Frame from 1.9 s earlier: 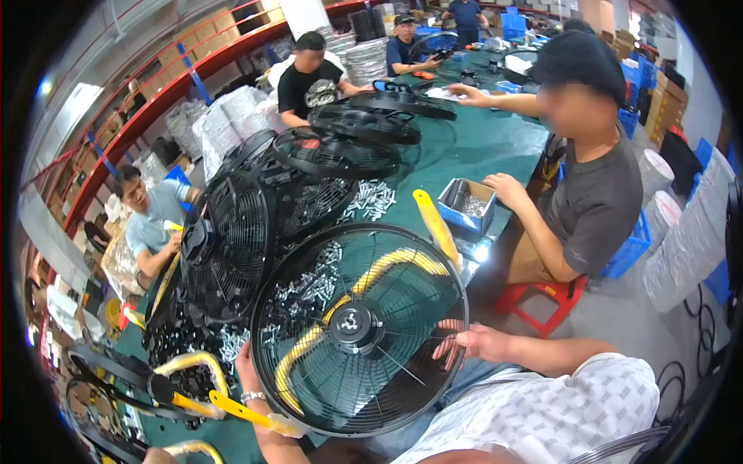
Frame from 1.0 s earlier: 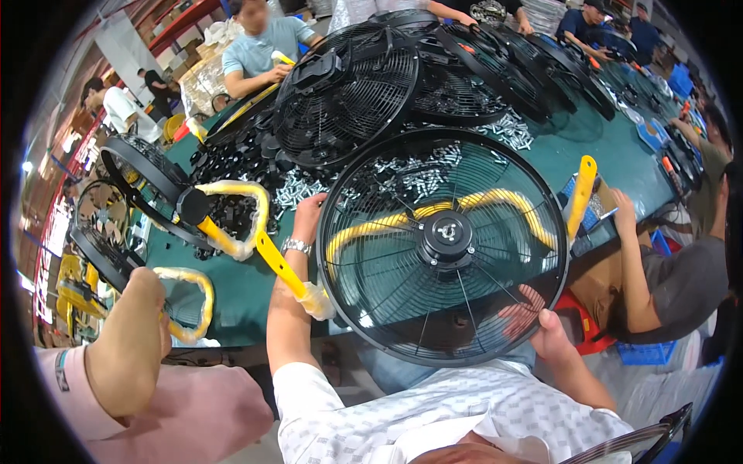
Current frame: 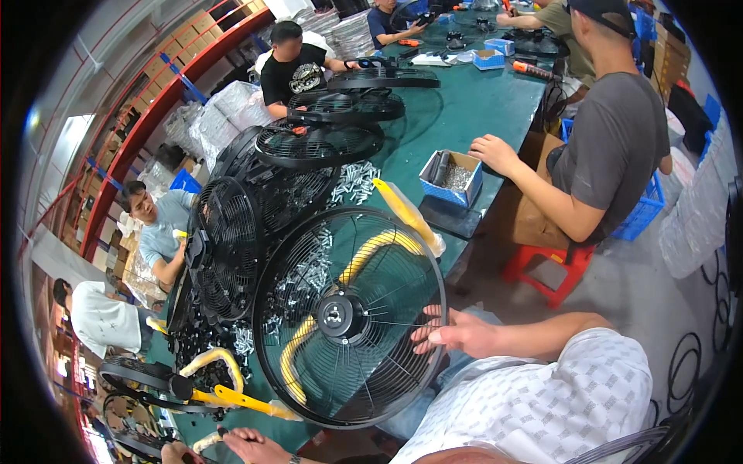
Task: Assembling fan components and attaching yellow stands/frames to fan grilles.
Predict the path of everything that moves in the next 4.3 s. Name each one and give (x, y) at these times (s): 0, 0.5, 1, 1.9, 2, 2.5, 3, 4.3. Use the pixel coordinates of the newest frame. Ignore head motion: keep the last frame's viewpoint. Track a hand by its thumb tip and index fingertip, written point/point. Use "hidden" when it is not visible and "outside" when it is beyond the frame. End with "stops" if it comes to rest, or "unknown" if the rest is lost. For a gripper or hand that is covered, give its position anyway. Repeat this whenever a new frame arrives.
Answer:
black round fan grille with motor: (344, 317) (357, 329) (358, 329) (355, 328) (355, 328) (355, 328) (355, 328) (358, 322)
silver bolt: hidden hidden (351, 367) (332, 366) (330, 366) (321, 365) (284, 390) (273, 374)
small black spacer: hidden hidden hidden hidden hidden (282, 444) (279, 397) (275, 381)
left hand: (226, 434)/(223, 423) (356, 377)/(350, 360) (354, 380)/(345, 353) (340, 391)/(336, 384) (324, 396)/(321, 387) (287, 449)/(273, 446) (276, 394)/(282, 389) (268, 381)/(274, 378)
right hand: (432, 336)/(425, 317) (448, 344)/(441, 322) (466, 281)/(450, 249) (368, 365)/(366, 361) (363, 363)/(359, 359) (328, 362)/(323, 359) (287, 385)/(288, 382) (282, 376)/(270, 368)

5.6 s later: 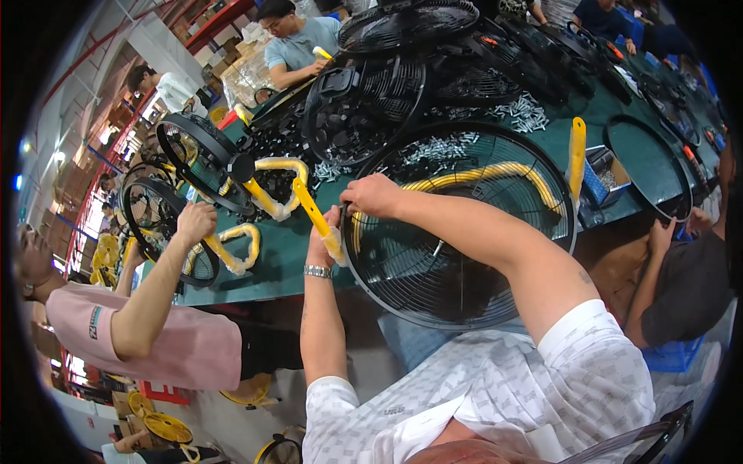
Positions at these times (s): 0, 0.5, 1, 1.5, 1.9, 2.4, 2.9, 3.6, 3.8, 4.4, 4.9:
black round fan grille with motor: (460, 220) (457, 223) (458, 223) (457, 221) (456, 219) (455, 220) (461, 213) (469, 175) (459, 176) (450, 181) (446, 182)
left hand: (334, 207)/(348, 211) (328, 209)/(343, 210) (326, 207)/(331, 210) (332, 205)/(335, 208) (349, 213)/(337, 211) (345, 212)/(341, 209) (337, 212)/(335, 208) (318, 168)/(300, 168) (311, 173)/(293, 172) (307, 176)/(295, 175) (297, 180)/(290, 177)
right hand: (349, 215)/(347, 202) (388, 192)/(377, 185) (348, 215)/(345, 204) (348, 215)/(346, 200) (361, 219)/(350, 180) (570, 256)/(594, 233) (540, 281)/(550, 240) (620, 240)/(592, 188) (605, 234)/(580, 188) (586, 237)/(560, 197) (576, 227)/(553, 191)

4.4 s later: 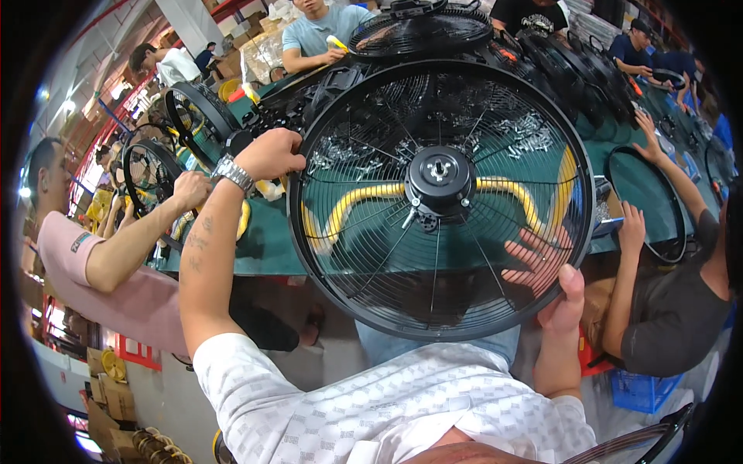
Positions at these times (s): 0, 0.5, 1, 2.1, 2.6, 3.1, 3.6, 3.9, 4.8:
silver bolt: (410, 217) (410, 217) (431, 204) (565, 161) (590, 165) (597, 177) (595, 179) (592, 183) (586, 190)
left hand: (302, 163)/(290, 159) (291, 165)/(285, 161) (399, 225)/(405, 217) (559, 166)/(554, 157) (573, 178)/(575, 166) (567, 186)/(584, 169) (560, 181)/(569, 169) (557, 184)/(568, 176) (560, 192)/(575, 180)
right hand: (566, 267)/(548, 222) (558, 255)/(542, 214) (550, 258)/(548, 213) (550, 272)/(540, 216) (530, 272)/(544, 219) (526, 277)/(535, 222) (519, 279)/(535, 224) (512, 284)/(536, 226) (584, 188)/(577, 180)

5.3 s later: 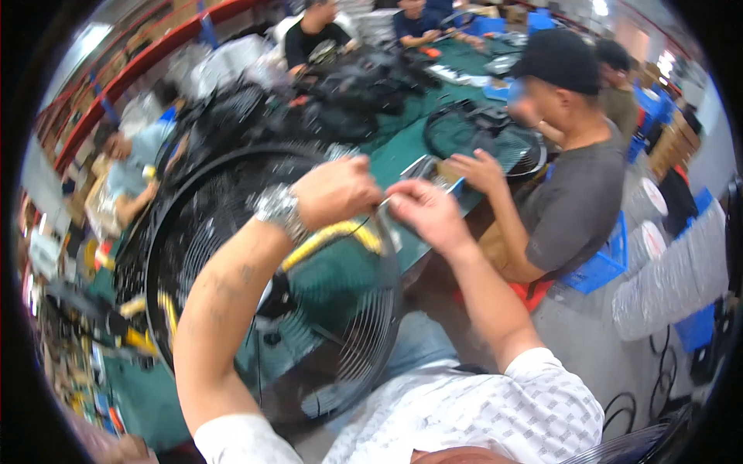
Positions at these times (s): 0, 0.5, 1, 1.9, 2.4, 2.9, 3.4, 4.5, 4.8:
small black spacer: hidden hidden (382, 222) (387, 194) (382, 193) (369, 195) (376, 201) (367, 192) (363, 189)
left hand: (367, 213)/(368, 205) (381, 215)/(376, 204) (361, 212)/(371, 202) (364, 209)/(384, 177) (362, 210)/(387, 177) (358, 209)/(383, 179) (357, 210)/(378, 191) (354, 201)/(365, 184) (349, 200)/(363, 181)
right hand: (395, 196)/(389, 188) (292, 348)/(271, 343) (403, 234)/(392, 216) (395, 203)/(385, 187) (390, 193)/(381, 191) (377, 202)/(373, 210) (354, 212)/(346, 180) (371, 209)/(376, 185) (345, 201)/(342, 183)

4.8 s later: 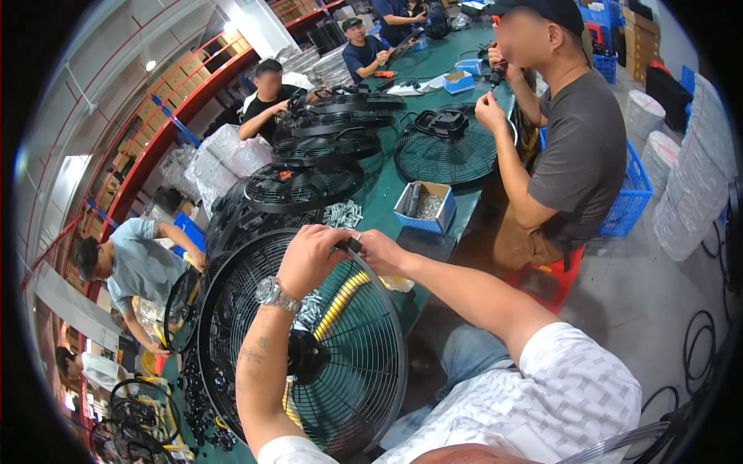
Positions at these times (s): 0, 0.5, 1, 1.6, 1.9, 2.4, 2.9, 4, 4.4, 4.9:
black round fan grille with motor: (301, 350) (298, 348) (295, 349) (294, 349) (295, 349) (295, 348) (294, 347) (311, 343) (329, 329) (351, 312)
yellow tubular fan stand: (315, 336) (313, 334) (308, 338) (308, 338) (310, 336) (308, 339) (308, 337) (310, 343) (323, 337) (336, 326)
small black spacer: (353, 245) (344, 240) (339, 237) (338, 238) (339, 239) (336, 237) (338, 237) hidden hidden hidden
left hand: (345, 259)/(350, 239) (333, 253)/(336, 234) (332, 248)/(332, 234) (328, 250)/(329, 234) (330, 250)/(329, 236) (327, 249)/(327, 236) (331, 249)/(330, 237) (210, 430)/(204, 422) (243, 396)/(224, 395) (241, 388)/(235, 385)
right hand: (348, 257)/(339, 243) (356, 252)/(353, 245) (356, 249)/(352, 242) (356, 248)/(354, 245) (358, 248)/(353, 243) (355, 247)/(356, 243) (353, 247)/(354, 246) (375, 238)/(370, 237) (405, 218)/(390, 215) (415, 199)/(410, 197)

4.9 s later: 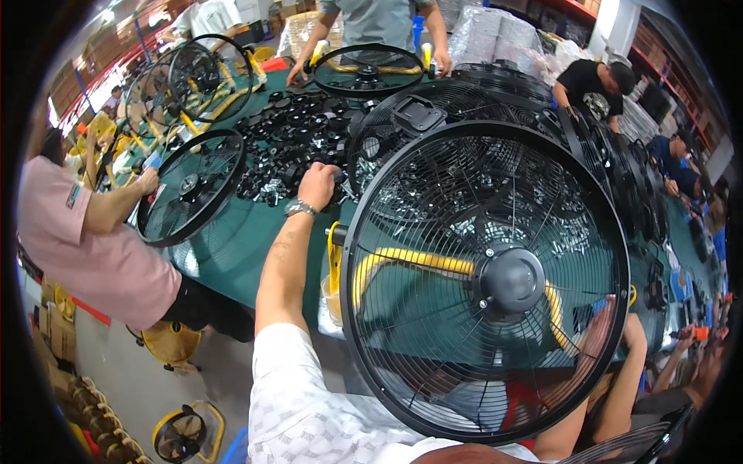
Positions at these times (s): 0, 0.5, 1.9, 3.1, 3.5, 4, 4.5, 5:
black round fan grille with motor: (497, 281) (477, 274) (474, 263) (526, 301) stops
yellow tubular fan stand: (474, 269) (475, 269) (478, 268) (524, 311) stops
black plastic knob: hidden (311, 144) hidden (662, 277) (652, 302) (622, 289) (623, 284) (632, 292)
black plastic knob: (337, 175) hidden hidden (646, 272) (611, 243) (581, 307) (584, 316) (585, 317)
left hand: (335, 180)/(335, 171) (314, 153)/(308, 132) (238, 165)/(233, 150) (642, 291)/(657, 258) (627, 240)/(617, 225) (615, 297)/(598, 292) (615, 312)/(596, 294) (616, 312)/(597, 294)
right hand: (618, 311)/(618, 306) (613, 308)/(604, 296) (600, 298)/(595, 293) (618, 328)/(668, 297) (652, 319)/(655, 295) (622, 305)/(631, 270) (637, 270)/(615, 269) (643, 297)/(630, 265)

